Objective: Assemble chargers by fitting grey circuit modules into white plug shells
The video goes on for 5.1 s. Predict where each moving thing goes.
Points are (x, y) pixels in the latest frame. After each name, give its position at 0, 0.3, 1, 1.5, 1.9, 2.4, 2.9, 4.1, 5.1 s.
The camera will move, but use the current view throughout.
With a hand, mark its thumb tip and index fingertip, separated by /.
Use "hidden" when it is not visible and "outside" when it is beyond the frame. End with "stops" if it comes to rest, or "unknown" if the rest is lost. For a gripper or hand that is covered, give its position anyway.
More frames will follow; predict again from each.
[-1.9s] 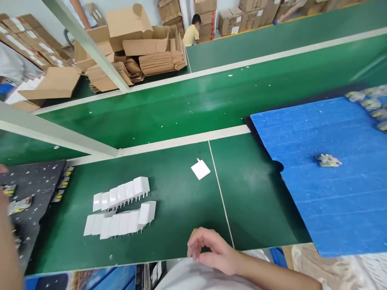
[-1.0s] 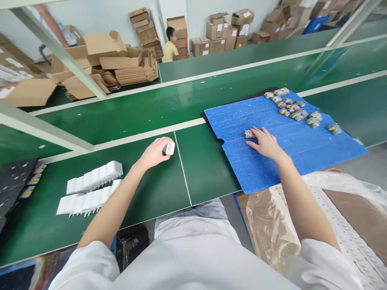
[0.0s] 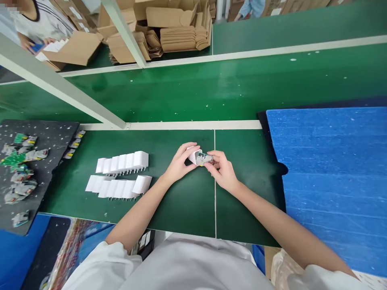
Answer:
white plug shell: (195, 157) (196, 158) (197, 159) (200, 161) (205, 155) (202, 156) (202, 156) (197, 154) (194, 152)
left hand: (200, 161)/(201, 148) (200, 163)/(202, 149) (204, 170)/(204, 149) (202, 175)/(206, 152) (201, 167)/(203, 145) (202, 164)/(206, 148) (203, 164)/(205, 151) (199, 162)/(201, 149) (199, 160)/(195, 150)
right hand: (204, 163)/(206, 154) (205, 164)/(205, 157) (204, 157)/(209, 156) (203, 157)/(206, 148) (204, 160)/(208, 152) (203, 163)/(202, 149) (200, 163)/(200, 147) (198, 160)/(196, 144) (197, 156)/(199, 158)

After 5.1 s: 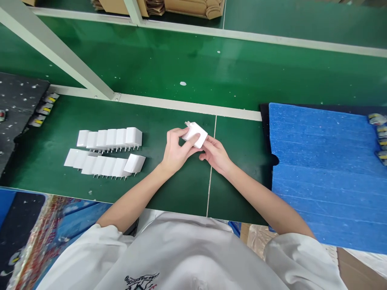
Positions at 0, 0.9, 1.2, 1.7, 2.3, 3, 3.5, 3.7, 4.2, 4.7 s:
white plug shell: (196, 135) (185, 132) (185, 132) (185, 132) (185, 132) (185, 132) (188, 138) (190, 142) (194, 145) (198, 147)
left hand: (198, 144)/(196, 133) (197, 148)/(205, 132) (195, 147)/(205, 135) (196, 149)/(201, 141) (196, 145)/(200, 136) (198, 160)/(198, 124) (197, 152)/(191, 128) (199, 157)/(192, 134) (202, 158)/(201, 136) (202, 162)/(203, 137)
right hand: (199, 139)/(199, 142) (202, 140)/(204, 144) (201, 141)/(196, 140) (200, 145)/(194, 141) (196, 142)/(194, 140) (200, 143)/(199, 141) (206, 139)/(210, 145) (201, 147)/(207, 149) (202, 143)/(208, 141) (200, 140)/(204, 134)

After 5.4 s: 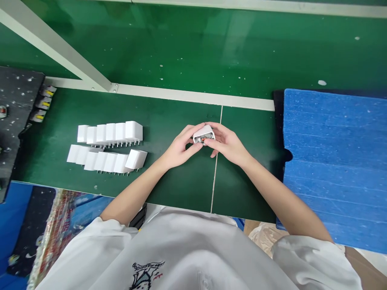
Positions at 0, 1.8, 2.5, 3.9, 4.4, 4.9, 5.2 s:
white plug shell: (204, 134) (373, 68) stops
grey circuit module: (204, 139) hidden hidden (369, 81) stops
white plug shell: (136, 160) (173, 154) (208, 144) (207, 153) (210, 152) (211, 154) (218, 155)
grey circuit module: hidden outside outside (217, 154) (218, 153) (209, 153) (216, 159)
left hand: (202, 144)/(208, 124) (181, 155)/(173, 148) (207, 147)/(201, 138) (212, 155)/(215, 136) (214, 157)/(215, 137) (215, 166)/(220, 141) (214, 167)/(220, 142)
right hand: (202, 141)/(201, 125) outside outside (209, 157)/(218, 150) (211, 152)/(220, 149) (211, 153)/(214, 141) (210, 157)/(212, 144)

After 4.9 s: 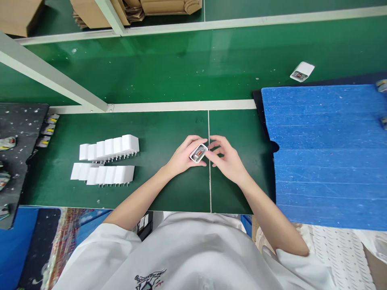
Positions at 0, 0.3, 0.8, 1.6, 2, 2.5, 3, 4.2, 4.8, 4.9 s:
white plug shell: (198, 153) (203, 152) (201, 149) (179, 146) (196, 71) (257, 53) stops
grey circuit module: (199, 153) (204, 157) (200, 154) hidden hidden hidden hidden (334, 60) stops
white plug shell: (126, 174) (126, 174) (126, 174) (126, 174) (131, 173) (138, 173) hidden (189, 138) stops
left hand: (209, 166)/(210, 142) (207, 166)/(210, 143) (202, 157)/(208, 143) (198, 155)/(203, 139) (131, 163)/(135, 153) (141, 176)/(144, 160) unknown
right hand: (201, 153)/(204, 143) (200, 156)/(202, 146) (201, 156)/(200, 140) (198, 148)/(199, 135) (205, 84)/(212, 71) (327, 87)/(336, 73) (374, 82)/outside (192, 146)/(196, 136) (192, 148)/(199, 139) (192, 148)/(200, 140)

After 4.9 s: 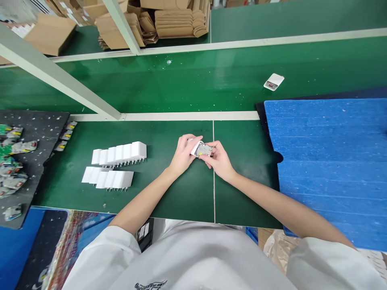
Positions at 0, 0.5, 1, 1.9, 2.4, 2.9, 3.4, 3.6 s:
white plug shell: (196, 148) (196, 148) (197, 148) (198, 149) (201, 153) (203, 145) (201, 145) (200, 134)
grey circuit module: (204, 150) (204, 149) (204, 149) (203, 150) (201, 153) (204, 150) (203, 149) (201, 138)
left hand: (200, 149)/(203, 137) (202, 151)/(200, 134) (202, 151)/(200, 137) (201, 150)/(200, 138) (209, 165)/(209, 138) (202, 153)/(205, 138) (201, 152)/(204, 139) (189, 158)/(188, 141)
right hand: (197, 156)/(205, 148) (199, 155)/(204, 146) (200, 154)/(206, 148) (199, 155)/(204, 149) (202, 153)/(198, 146) (204, 153)/(202, 140) (201, 152)/(202, 143) (200, 136)/(205, 127)

